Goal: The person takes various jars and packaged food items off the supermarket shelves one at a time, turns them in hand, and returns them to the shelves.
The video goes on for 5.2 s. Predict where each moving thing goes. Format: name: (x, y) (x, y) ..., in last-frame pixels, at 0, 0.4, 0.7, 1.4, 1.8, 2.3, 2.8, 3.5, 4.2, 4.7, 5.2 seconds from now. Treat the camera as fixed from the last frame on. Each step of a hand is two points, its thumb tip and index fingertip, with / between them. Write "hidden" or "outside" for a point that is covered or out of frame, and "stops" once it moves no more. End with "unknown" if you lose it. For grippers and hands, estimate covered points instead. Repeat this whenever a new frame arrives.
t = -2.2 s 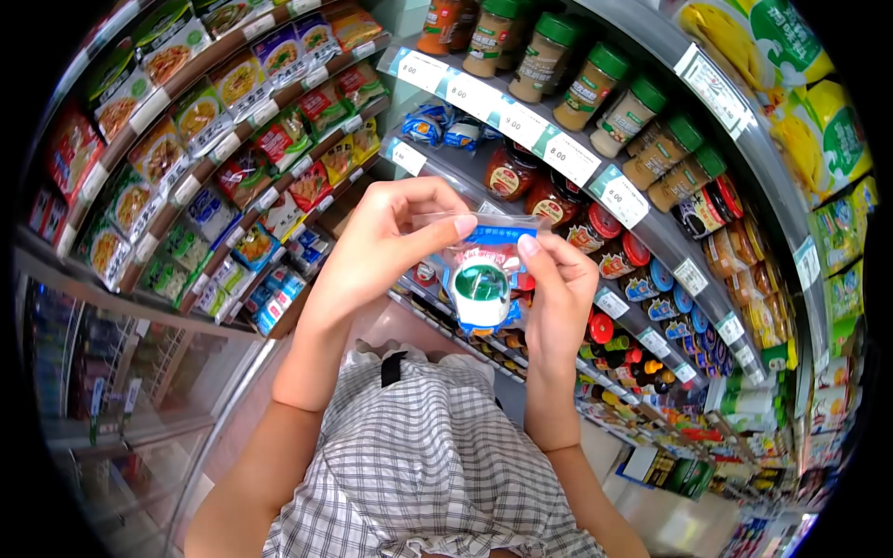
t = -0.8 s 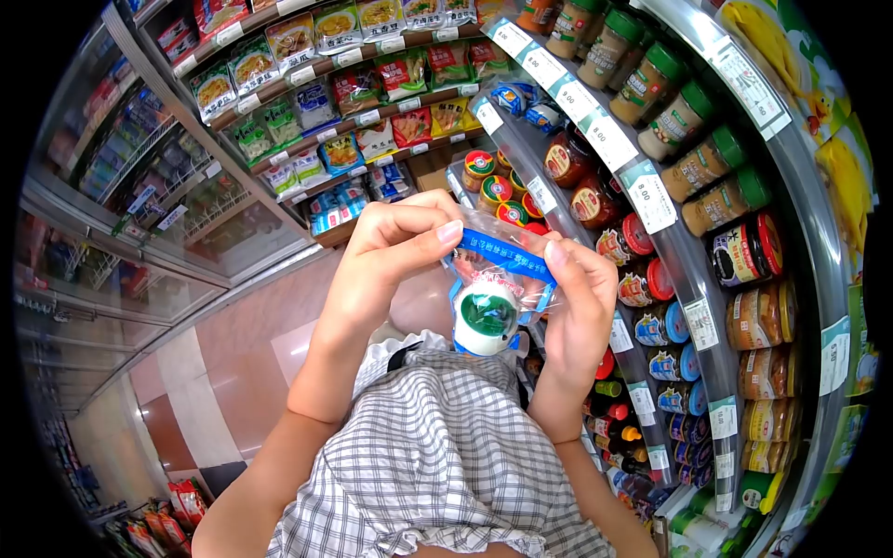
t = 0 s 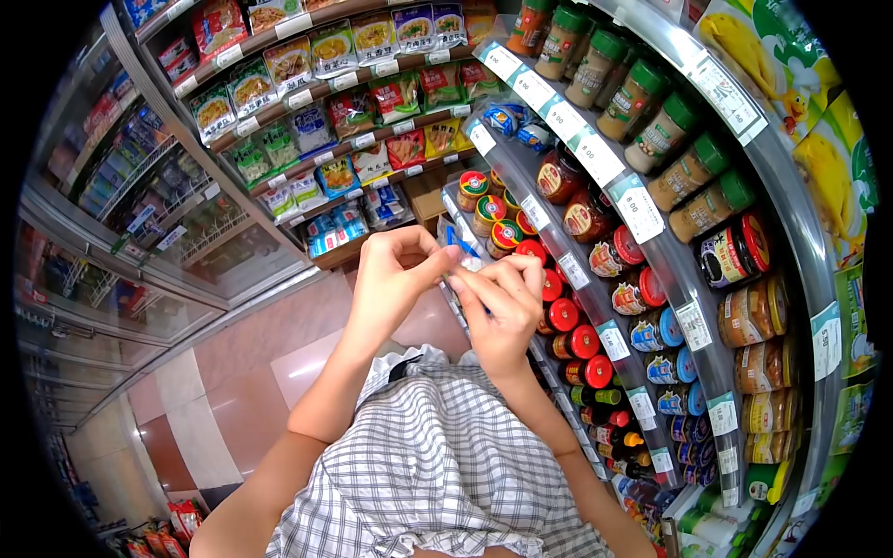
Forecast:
vacuum-packed egg in a clear and blue pouch: (463, 252) (456, 258) (464, 281) (493, 298) (488, 310) (494, 315) (501, 316) (496, 313) (494, 315) (488, 320) (486, 328)
left hand: (452, 252)/(442, 264) (436, 257)/(417, 248) (442, 257)/(429, 242) (449, 245)/(453, 261) (440, 246)/(443, 266) (435, 251)/(439, 274) (442, 254)/(445, 280) (435, 251)/(442, 278) (435, 255)/(442, 280) stops
right hand: (454, 283)/(456, 269) (434, 302)/(441, 281) (486, 269)/(503, 239) (538, 262)/(532, 273) (543, 270)/(529, 264) (546, 296)/(547, 247) (543, 309)/(552, 245) (539, 304)/(547, 241) (534, 308)/(546, 245) (530, 310)/(548, 252) (532, 322)/(549, 263)

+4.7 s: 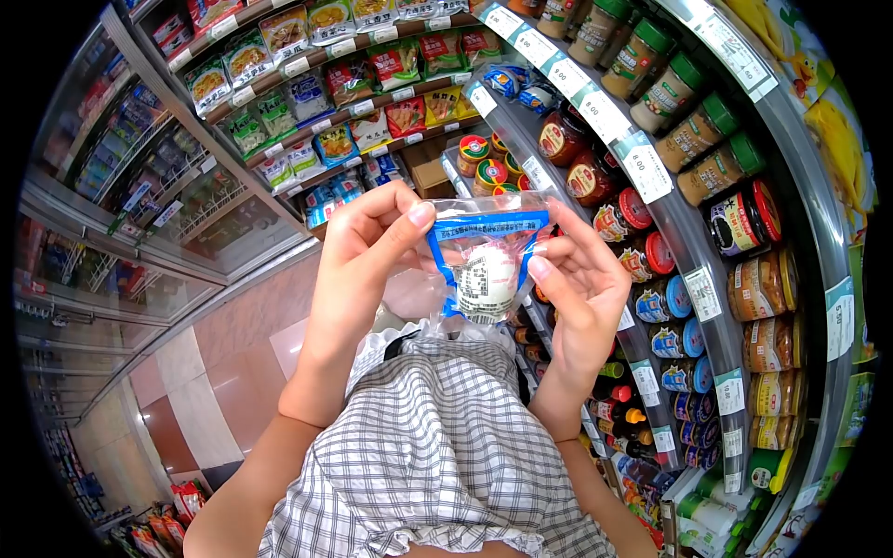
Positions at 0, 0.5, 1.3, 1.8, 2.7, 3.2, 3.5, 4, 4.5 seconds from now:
vacuum-packed egg in a clear and blue pouch: (486, 271) (483, 279) (496, 291) (504, 266) (507, 278) (500, 281) (506, 275) (509, 273) (501, 273)
left hand: (428, 201)/(425, 228) (425, 204)/(432, 228) (467, 241)/(488, 259) (466, 245)/(470, 236) (470, 261)/(472, 251) (463, 266)/(472, 253) (466, 265)/(473, 250) (504, 303)/(504, 246) (499, 291)/(512, 253)
right hand: (532, 261)/(551, 201) (534, 275)/(552, 212) (532, 328)/(525, 316) (560, 300)/(564, 264) (540, 272)/(553, 233) (541, 267)/(547, 259) (546, 265)/(557, 258) (526, 272)/(545, 268) unknown

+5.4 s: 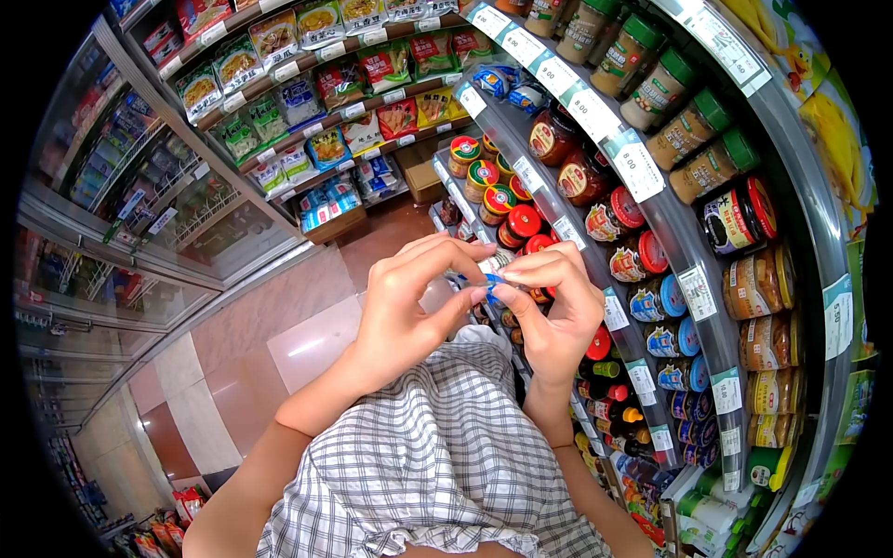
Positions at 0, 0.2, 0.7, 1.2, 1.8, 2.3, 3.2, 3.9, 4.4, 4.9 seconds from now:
vacuum-packed egg in a clear and blue pouch: (493, 275) (492, 278) (492, 282) (511, 277) (508, 297) (511, 250) (486, 223) (480, 264) (484, 282) (483, 308)
left hand: (476, 293)/(473, 276) (476, 295)/(474, 284) (472, 295)/(473, 288) (466, 294)/(468, 257) (460, 263)/(461, 266) (466, 255)/(480, 263) (440, 225)/(436, 229) (462, 250)/(460, 235) (462, 252)/(459, 245) (458, 262)/(451, 279)
right hand: (490, 286)/(510, 277) (492, 286)/(512, 280) (497, 286)/(520, 283) (550, 273)/(569, 270) (550, 274)/(567, 273) (517, 274)/(530, 276) (446, 279)/(442, 271) (498, 225)/(502, 226) (534, 235)/(535, 245) (542, 254)/(543, 264)

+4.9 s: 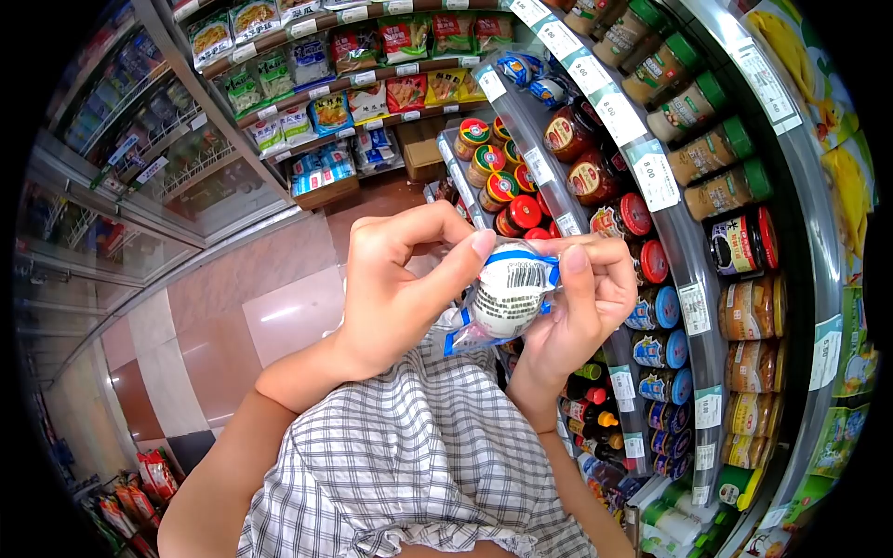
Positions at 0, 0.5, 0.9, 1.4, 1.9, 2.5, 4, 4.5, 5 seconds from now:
vacuum-packed egg in a clear and blue pouch: (504, 294) (507, 301) (491, 266) (425, 163) (380, 94) (344, 78) (543, 100) stops
left hand: (484, 243)/(472, 259) (489, 259)/(478, 261) (469, 216)/(461, 228) (415, 152)/(420, 140) (361, 64)/(392, 81) (350, 57)/(373, 81) (541, 73)/(542, 74) (527, 70)/(536, 62) (516, 71)/(530, 66)
right hand: (573, 246)/(569, 258) (580, 257)/(576, 265) (554, 213)/(549, 225) (479, 116)/(466, 125) (355, 99)/(397, 37) (339, 83)/(363, 45) (483, 102)/(522, 85) (478, 106)/(525, 92) (477, 109)/(522, 86)

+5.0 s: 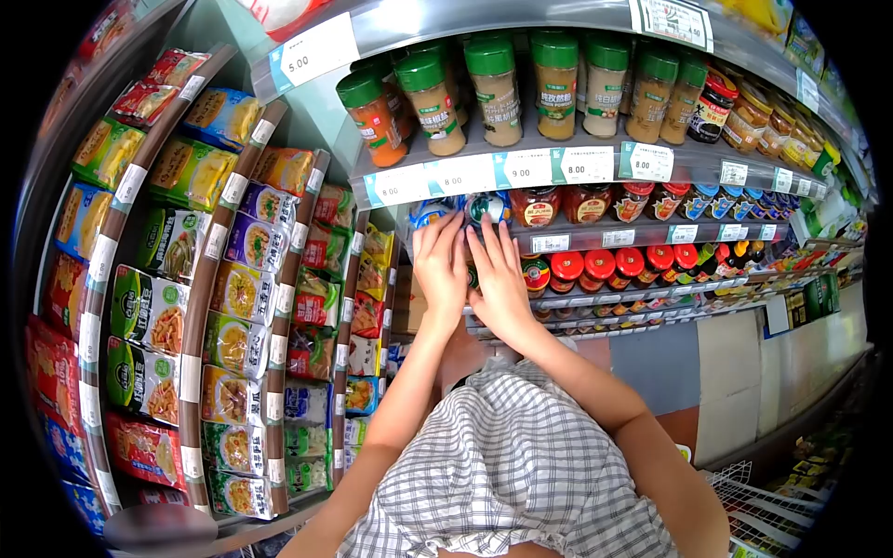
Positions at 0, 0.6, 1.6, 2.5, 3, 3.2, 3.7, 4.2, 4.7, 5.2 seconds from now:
garlic sauce jar with a red, green and yellow lid: (464, 281) (464, 281) (464, 281) (460, 292) (460, 405) (455, 449) (429, 492) (390, 539) (383, 552) outside
left hand: (459, 233)/(458, 214) (442, 300)/(446, 293) (467, 326)/(439, 294) (474, 300)/(451, 276) (470, 426)/(440, 383) (468, 477)/(437, 427) (419, 504)/(434, 455) (336, 531)/(393, 477) outside/(368, 532) outside
right hand: (474, 284)/(472, 230) (478, 319)/(475, 310) (473, 443)/(474, 421) (513, 408)/(519, 381) (478, 422)/(500, 375) (465, 449)/(486, 413) (406, 517)/(458, 473) outside/(408, 508) outside/(411, 512) outside

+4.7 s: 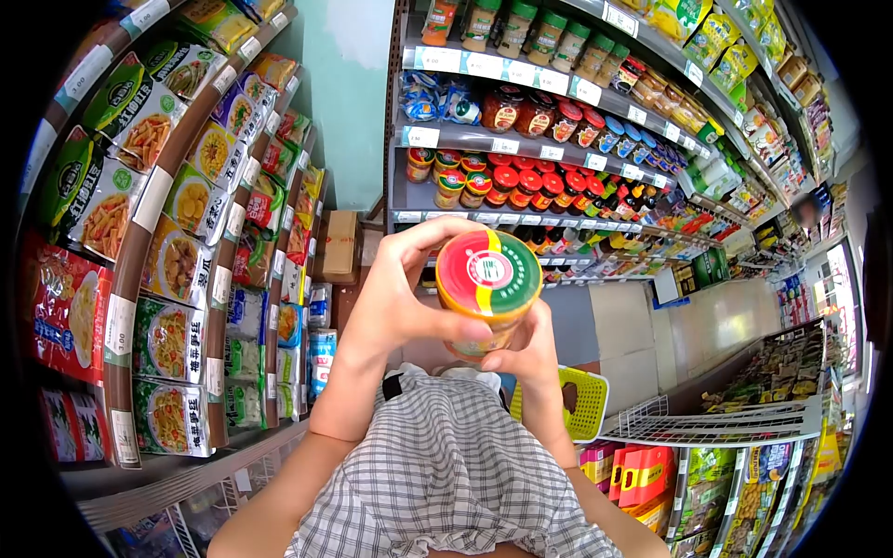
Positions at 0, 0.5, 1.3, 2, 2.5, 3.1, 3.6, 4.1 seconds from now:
garlic sauce jar with a red, green and yellow lid: (486, 290) (512, 306) (503, 370) (553, 277) (544, 298) (532, 305) (535, 302) (503, 270)
left hand: (489, 333)/(484, 236) (517, 346)/(510, 248) (454, 415)/(522, 327) (506, 337)/(508, 225) (533, 312)/(522, 245) (526, 324)/(522, 247) (531, 321)/(528, 239) (518, 312)/(496, 231)
right hand: (475, 365)/(479, 270) (501, 385)/(554, 264) (527, 435)/(469, 319) (501, 293)/(576, 232) (467, 324)/(574, 251) (474, 360)/(563, 256) (474, 354)/(569, 253) (532, 309)/(544, 217)

